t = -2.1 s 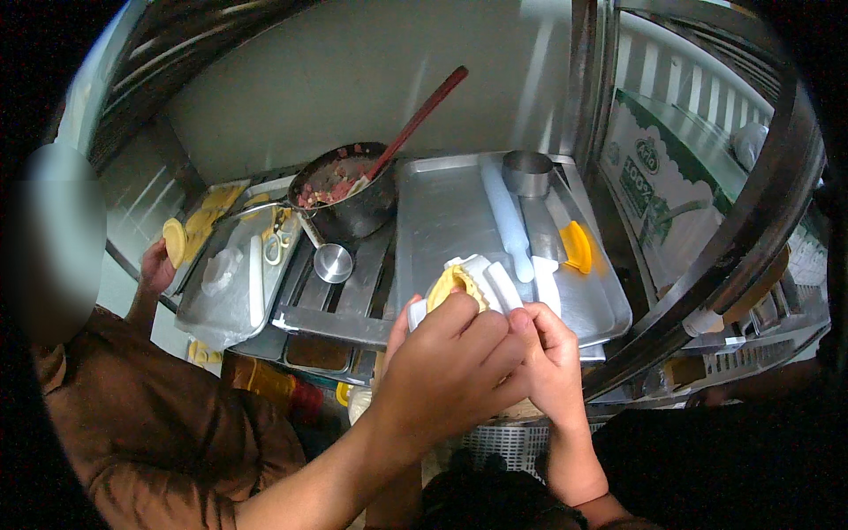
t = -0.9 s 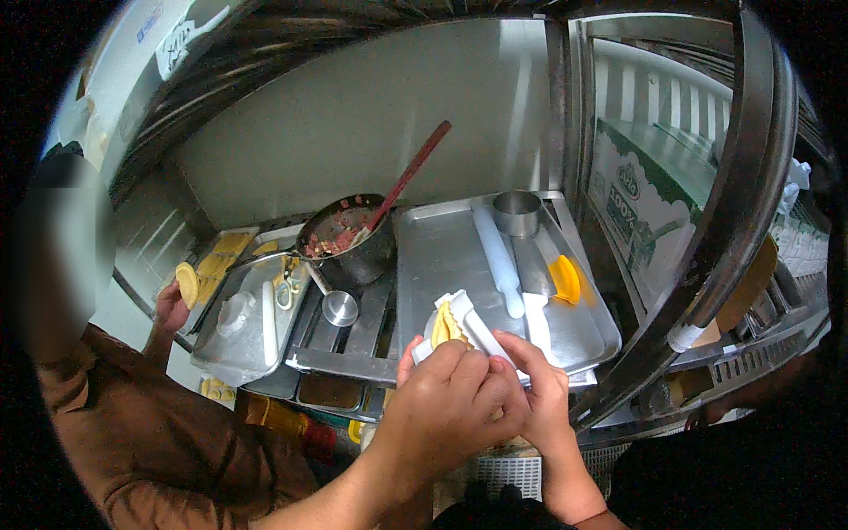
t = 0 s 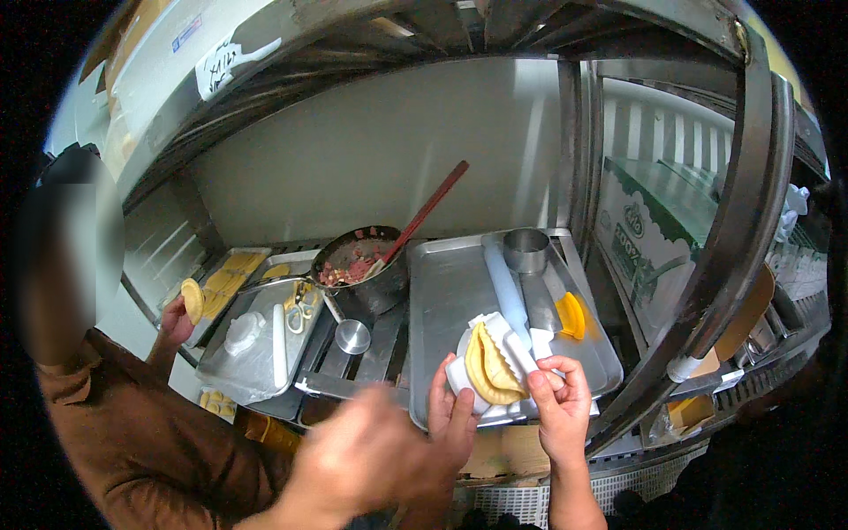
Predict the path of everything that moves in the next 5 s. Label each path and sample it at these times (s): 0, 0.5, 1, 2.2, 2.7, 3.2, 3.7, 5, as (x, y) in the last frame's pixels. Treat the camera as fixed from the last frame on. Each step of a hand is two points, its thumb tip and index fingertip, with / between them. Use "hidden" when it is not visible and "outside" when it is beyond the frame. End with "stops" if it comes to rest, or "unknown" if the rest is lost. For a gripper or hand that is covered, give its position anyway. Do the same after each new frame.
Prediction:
white plastic dumpling press: (493, 366) (475, 375) (474, 374) (474, 373) (474, 376) (481, 364) (485, 373) (482, 348)
yellow filled empanada: (490, 367) (480, 371) (476, 370) (463, 374) (461, 376) (465, 371) (463, 375) (485, 355)
left hand: (483, 396)/(471, 365) (451, 362)/(441, 340) (456, 358)/(449, 340) (475, 381)/(451, 367) (480, 381)/(454, 369) (488, 376)/(459, 361) (486, 378)/(459, 364) (462, 344)/(469, 333)
right hand: (536, 376)/(545, 358) (507, 349)/(498, 346) (497, 363)/(489, 350) (487, 395)/(485, 370) (490, 403)/(488, 376) (489, 406)/(486, 378) (490, 420)/(479, 390) (497, 326)/(489, 331)

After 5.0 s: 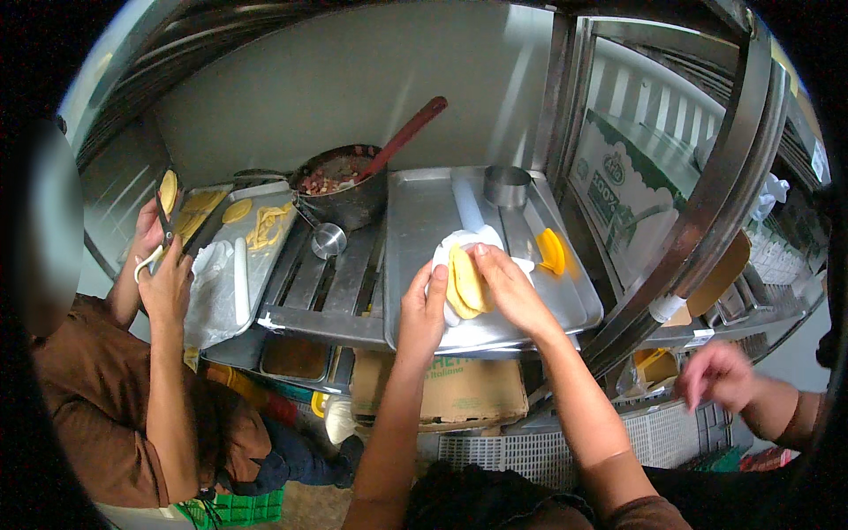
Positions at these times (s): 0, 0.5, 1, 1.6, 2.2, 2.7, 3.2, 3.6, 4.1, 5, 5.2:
white plastic dumpling press: (461, 274) (459, 281) (455, 288) (452, 292) (452, 297) (440, 285) (437, 292) (432, 293) (418, 292) (454, 247) (451, 250)
yellow filled empanada: (464, 282) (461, 285) (461, 292) (458, 296) (460, 292) (475, 255) (457, 273) (466, 262) (446, 296) (478, 251) (484, 256)
left hand: (442, 268)/(447, 259) (429, 260)/(445, 264) (431, 266)/(446, 269) (430, 267)/(442, 267) (431, 269)/(449, 269) (408, 268)/(428, 265) (413, 265)/(431, 275) (398, 266)/(420, 277) (419, 303)/(408, 288) (471, 298)/(452, 238) (466, 296)/(446, 228)
right hand: (478, 251)/(467, 259) (462, 254)/(459, 260) (459, 263)/(458, 272) (450, 268)/(449, 274) (448, 260)/(456, 262) (475, 204)/(460, 229) (448, 217)/(436, 245) (466, 197)/(435, 224) (443, 271)/(423, 275) (508, 202)/(474, 213) (534, 220)/(498, 224)

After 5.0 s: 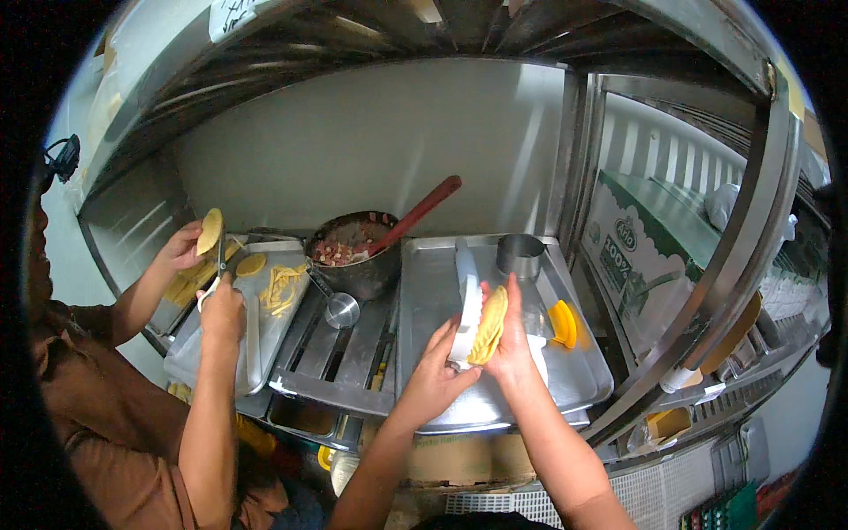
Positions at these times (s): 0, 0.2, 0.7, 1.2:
white plastic dumpling press: (465, 323) (461, 327) (452, 357) (345, 436)
yellow filled empanada: (489, 326) (494, 332) (504, 311) (447, 326)
left hand: (481, 374)/(463, 314) (476, 372)/(457, 305) (428, 380)/(416, 328) (312, 463)/(320, 432)
right hand: (520, 276)/(485, 287) (544, 294)/(509, 299) (541, 273)/(512, 285) (422, 304)/(441, 300)

